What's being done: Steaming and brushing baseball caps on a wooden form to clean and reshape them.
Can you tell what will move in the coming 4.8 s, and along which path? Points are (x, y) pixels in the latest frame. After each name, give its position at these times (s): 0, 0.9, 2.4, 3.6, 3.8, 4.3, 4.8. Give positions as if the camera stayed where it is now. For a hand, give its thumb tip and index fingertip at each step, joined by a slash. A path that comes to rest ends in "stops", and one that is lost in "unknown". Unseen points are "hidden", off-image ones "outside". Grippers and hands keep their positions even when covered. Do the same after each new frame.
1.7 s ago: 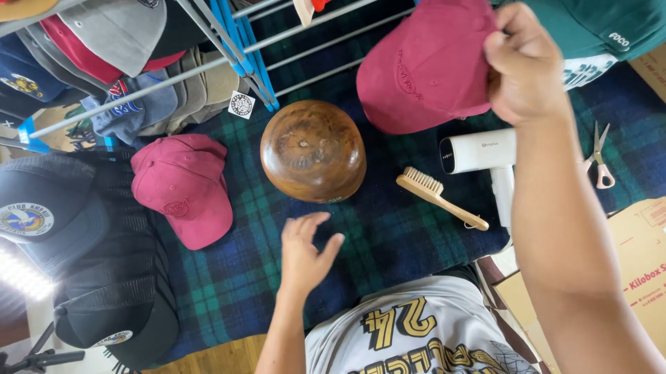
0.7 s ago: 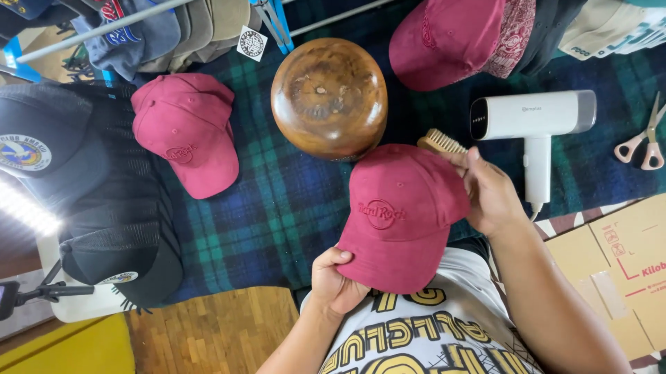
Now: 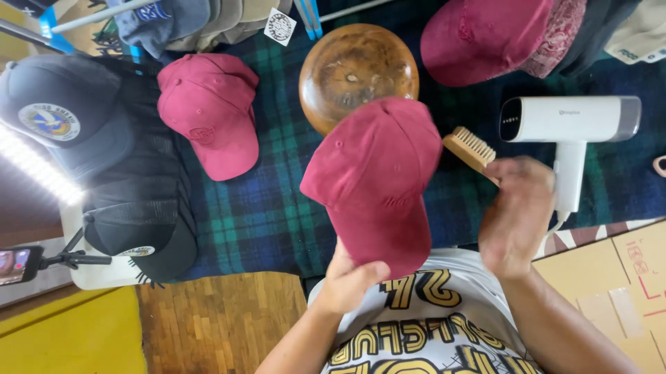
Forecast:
maroon baseball cap: (375, 182) (391, 191) (394, 182) (486, 120) (456, 64) (362, 93) (363, 99)
left hand: (384, 269)/(372, 230) (395, 212)/(384, 218) (382, 198)/(380, 199) (444, 167)/(450, 136) (286, 42)/outside (307, 90)/(270, 40) (311, 82)/(305, 41)
right hand: (499, 242)/(506, 183) (432, 194)/(469, 166) (419, 160)/(415, 177) (482, 178)/(542, 153) (541, 132)/(530, 138) (364, 172)/(345, 166) (412, 62)/outside

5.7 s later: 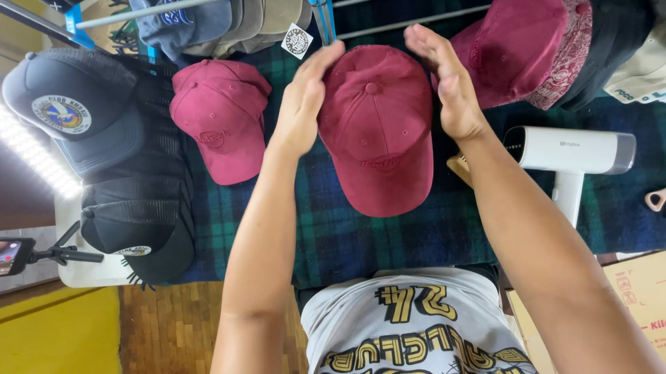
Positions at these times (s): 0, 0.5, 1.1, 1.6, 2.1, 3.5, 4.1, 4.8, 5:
wooden brush: (459, 168) (459, 168) (459, 168) (485, 183) (409, 215) (349, 198) (466, 174) (475, 94) (464, 93)
left hand: (317, 80)/(340, 49) (327, 39)/(364, 46) (316, 132)/(312, 84) (360, 195)/(329, 164) (353, 196)/(336, 170) (305, 208)/(342, 188) (358, 212)/(353, 193) (347, 196)/(321, 164) (316, 117)/(315, 72)
right hand: (449, 81)/(417, 31) (431, 66)/(405, 49) (416, 146)/(437, 79) (485, 202)/(494, 186) (407, 219)/(412, 213) (360, 213)/(356, 199) (458, 194)/(473, 178) (470, 114)/(478, 94) (464, 103)/(464, 93)

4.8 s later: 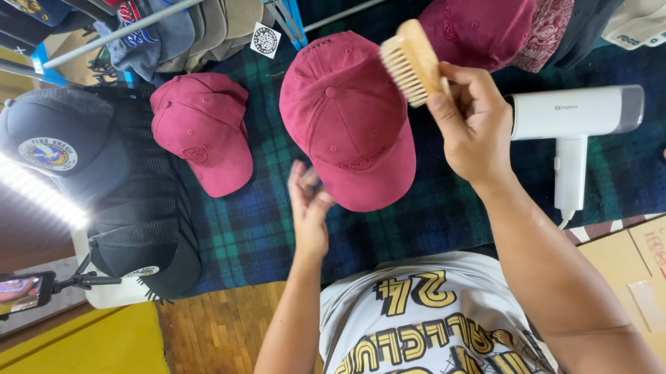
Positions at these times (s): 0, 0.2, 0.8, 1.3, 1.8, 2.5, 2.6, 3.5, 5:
wooden brush: (425, 75) (421, 73) (376, 99) (421, 67) (302, 201) (397, 185) (432, 174) (402, 32) (461, 142)
left hand: (327, 195)/(300, 164) (266, 125)/(261, 77) (273, 42)/(326, 47) (272, 48)/(319, 43) (272, 46)/(323, 48) (276, 46)/(325, 48) (275, 46)/(325, 48) (311, 30)/(334, 47) (241, 139)/(282, 90)
right hand: (431, 94)/(441, 70) (430, 81)/(431, 70) (394, 115)/(394, 81) (438, 79)/(442, 50) (321, 204)/(307, 194) (412, 197)/(410, 181) (443, 192)/(445, 169) (418, 46)/(418, 20) (414, 67)/(367, 48)

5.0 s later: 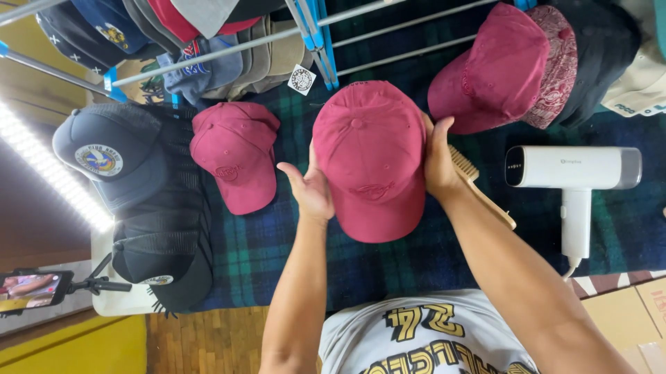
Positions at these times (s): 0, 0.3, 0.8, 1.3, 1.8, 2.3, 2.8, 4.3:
maroon baseball cap: (369, 158) (362, 174) (356, 176) (374, 180) (382, 205) (382, 205) (354, 170) (362, 167)
white handheld steamer: (573, 175) (573, 175) (573, 175) (573, 175) (573, 174) (589, 220) (487, 227) (449, 245)
left hand: (278, 168)/(318, 129) (287, 127)/(333, 118) (291, 110)/(321, 100) (344, 138)/(356, 103) (426, 137)/(383, 151) (437, 155)/(430, 109) (384, 216)/(322, 167) (384, 223)/(324, 167)
right hand: (441, 122)/(399, 101) (437, 189)/(422, 155) (405, 129)/(393, 120) (464, 148)/(446, 133) (550, 208)/(585, 204) (548, 250)/(546, 249) (478, 248)/(494, 220) (428, 240)/(448, 208)

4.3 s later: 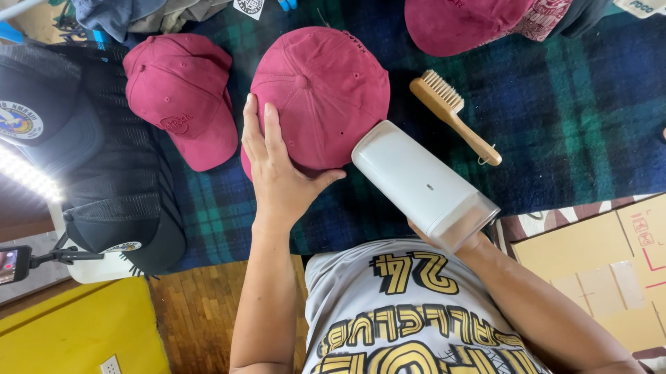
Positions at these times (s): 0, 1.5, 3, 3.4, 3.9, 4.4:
white handheld steamer: (424, 187) (430, 179) (457, 45) (489, 89) (539, 118) (395, 11)
left hand: (351, 167)/(268, 105) (345, 172)/(269, 105) (347, 117)/(288, 58) (353, 172)/(341, 161) (520, 304)/(526, 310) (484, 288)/(495, 214)
right hand: (401, 183)/(422, 145) (412, 191)/(415, 175) (443, 97)/(441, 83) (475, 133)/(474, 130) (531, 167)/(505, 141) (388, 49)/(401, 59)

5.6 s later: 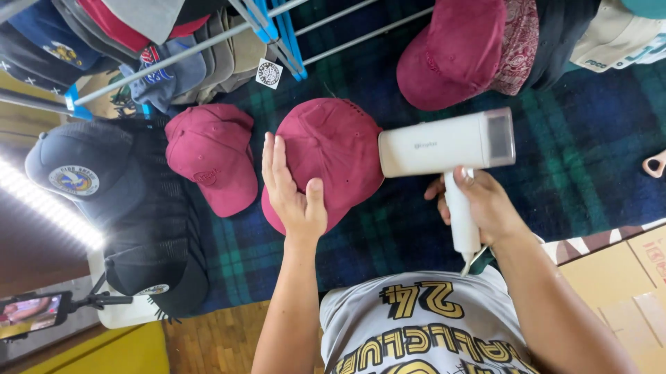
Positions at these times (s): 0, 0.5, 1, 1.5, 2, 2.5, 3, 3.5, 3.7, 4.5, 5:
white handheld steamer: (448, 150) (446, 153) (446, 152) (435, 209) (418, 227) (400, 176) (401, 231) (406, 234) (425, 206) (444, 212) (447, 125)
left hand: (317, 181)/(279, 139) (266, 199)/(261, 149) (302, 204)/(264, 159) (333, 218)/(271, 164) (332, 218)/(273, 167) stops
right hand: (456, 161)/(443, 178) (454, 168)/(436, 181) (452, 168)/(435, 181) (416, 241)/(418, 225) (411, 240)/(415, 222) (401, 242)/(408, 223) (404, 244)/(414, 227) (420, 250)/(419, 228) (421, 235)/(420, 215) (423, 232)/(427, 219) (435, 158)/(437, 147)

